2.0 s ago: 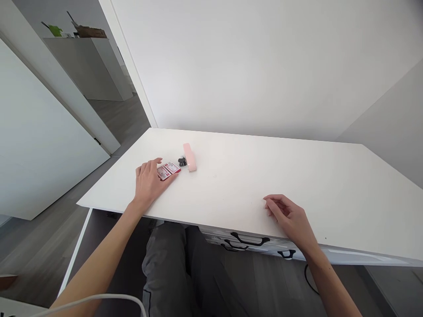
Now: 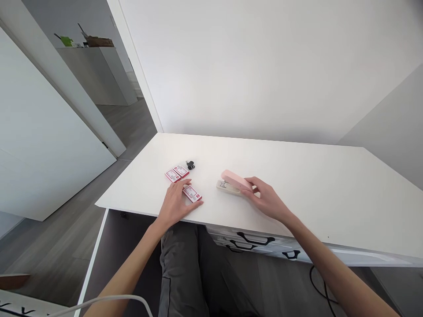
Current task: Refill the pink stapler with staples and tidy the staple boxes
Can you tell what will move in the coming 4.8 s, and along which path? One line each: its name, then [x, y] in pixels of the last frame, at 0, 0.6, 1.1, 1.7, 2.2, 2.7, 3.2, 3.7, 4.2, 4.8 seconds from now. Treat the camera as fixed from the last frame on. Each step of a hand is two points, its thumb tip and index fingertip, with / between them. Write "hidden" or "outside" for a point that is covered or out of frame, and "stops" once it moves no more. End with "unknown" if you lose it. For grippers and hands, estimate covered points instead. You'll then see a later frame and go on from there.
pink stapler: [235, 184] [251, 197] [254, 199] stops
red and white staple box: [192, 194] [203, 189] [213, 185] [213, 185] [213, 185] [213, 185] [214, 182] [215, 179] [214, 179] [216, 191]
left hand: [201, 201]/[192, 183] [234, 204]/[234, 190] [246, 200]/[240, 204] [249, 203]/[239, 207] [252, 206]/[249, 203] [252, 206]/[251, 203] [236, 193]/[233, 187] [219, 186]/[208, 172] [204, 176]/[210, 175] [221, 198]/[210, 182]
right hand: [243, 189]/[240, 186] [262, 202]/[257, 197] [255, 204]/[252, 195] [253, 201]/[251, 196] [259, 201]/[255, 193] stops

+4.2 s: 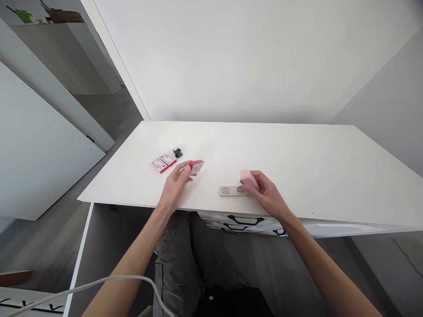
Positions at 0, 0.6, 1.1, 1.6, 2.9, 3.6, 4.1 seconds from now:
pink stapler: [241, 185] [242, 184] [247, 184] [245, 183] [244, 185] [261, 188] [271, 186]
red and white staple box: [196, 166] [201, 179] [202, 180] [202, 180] hidden [204, 179] [204, 179]
left hand: [184, 164]/[194, 163] [206, 186]/[196, 170] [208, 187]/[198, 172] [207, 187]/[198, 173] [222, 192]/[222, 175] [237, 204]/[243, 189] [268, 184]/[267, 181]
right hand: [244, 185]/[242, 178] [243, 185]/[242, 178] [250, 182]/[249, 176] [246, 184]/[246, 175] [246, 183]/[244, 173] [274, 185]/[273, 173] [278, 187]/[276, 174]

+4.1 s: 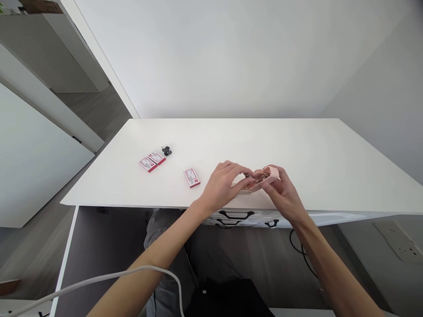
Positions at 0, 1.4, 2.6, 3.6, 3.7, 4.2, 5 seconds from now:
pink stapler: [257, 181] [250, 170] [241, 180] stops
red and white staple box: [192, 177] [193, 180] [213, 190] [209, 177] [209, 175] [204, 175] [195, 173]
left hand: [253, 179]/[253, 177] [199, 190]/[191, 170] [216, 196]/[212, 183] [202, 183]/[204, 173] [201, 183]/[204, 174] [199, 181]/[202, 174] [197, 180]/[199, 172]
right hand: [263, 183]/[262, 169] [266, 174]/[269, 166] [232, 198]/[231, 187] [223, 176]/[224, 173] [224, 176]/[223, 173] [216, 175]/[214, 177] [203, 168]/[201, 170]

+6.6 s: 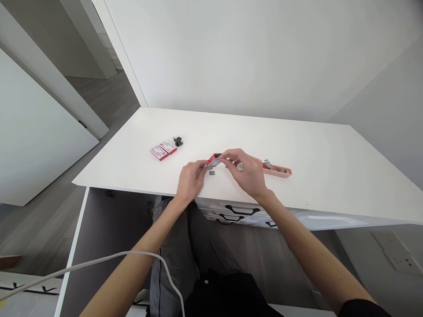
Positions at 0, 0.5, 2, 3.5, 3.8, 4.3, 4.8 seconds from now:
pink stapler: [266, 169] [266, 169] [266, 169] [266, 169] [266, 169] [266, 169] [258, 162]
red and white staple box: [213, 161] [222, 159] [209, 171] [152, 161] stops
strip of staples: [211, 173] [211, 173] hidden [236, 168] [245, 165] [255, 167] [276, 159]
left hand: [205, 169]/[210, 163] [212, 169]/[210, 164] [205, 171]/[204, 171] [240, 169]/[241, 161] [253, 167]/[250, 165] [266, 169]/[261, 167] [237, 175]/[236, 154]
right hand: [224, 158]/[222, 159] [233, 152]/[237, 149] [217, 167]/[213, 163] [243, 161]/[236, 173] [253, 163]/[244, 165] [263, 168]/[256, 168] [282, 158]/[279, 158]

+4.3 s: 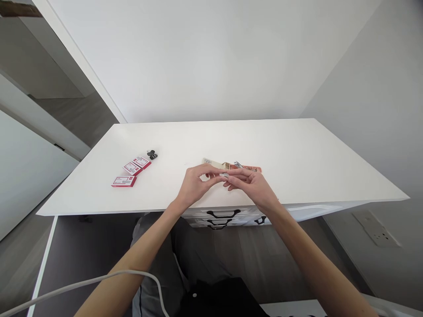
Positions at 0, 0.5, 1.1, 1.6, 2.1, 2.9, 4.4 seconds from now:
pink stapler: [233, 166] [230, 168] [230, 167] [229, 168] [229, 168] [229, 169] [233, 175]
strip of staples: [223, 175] [245, 163] [237, 163] [232, 162] [233, 163] [233, 164] [233, 168]
left hand: [228, 178]/[227, 175] [211, 184]/[209, 163] [209, 183]/[208, 166] stops
right hand: [226, 176]/[223, 176] [248, 163]/[247, 163] [238, 162]/[238, 164] [234, 162]/[233, 165] [234, 165]/[230, 164] [232, 160]/[231, 166] [230, 170]/[235, 174]

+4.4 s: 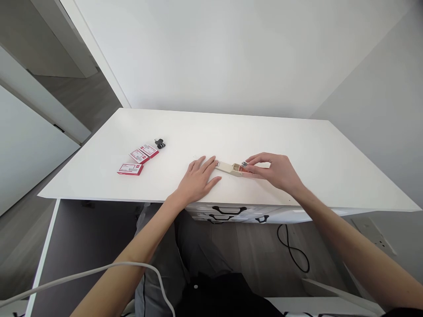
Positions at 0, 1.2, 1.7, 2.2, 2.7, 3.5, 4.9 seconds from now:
pink stapler: [243, 171] hidden [245, 171] [244, 171] [245, 170] [243, 166] [227, 166]
strip of staples: [245, 164] [260, 152] [259, 156] [251, 166] hidden hidden hidden
right hand: [244, 166]/[248, 169] [262, 147]/[258, 150] [256, 156]/[250, 156] [252, 164]/[249, 167] [245, 166]/[244, 169] [254, 162]/[255, 159] [229, 172]/[230, 163]

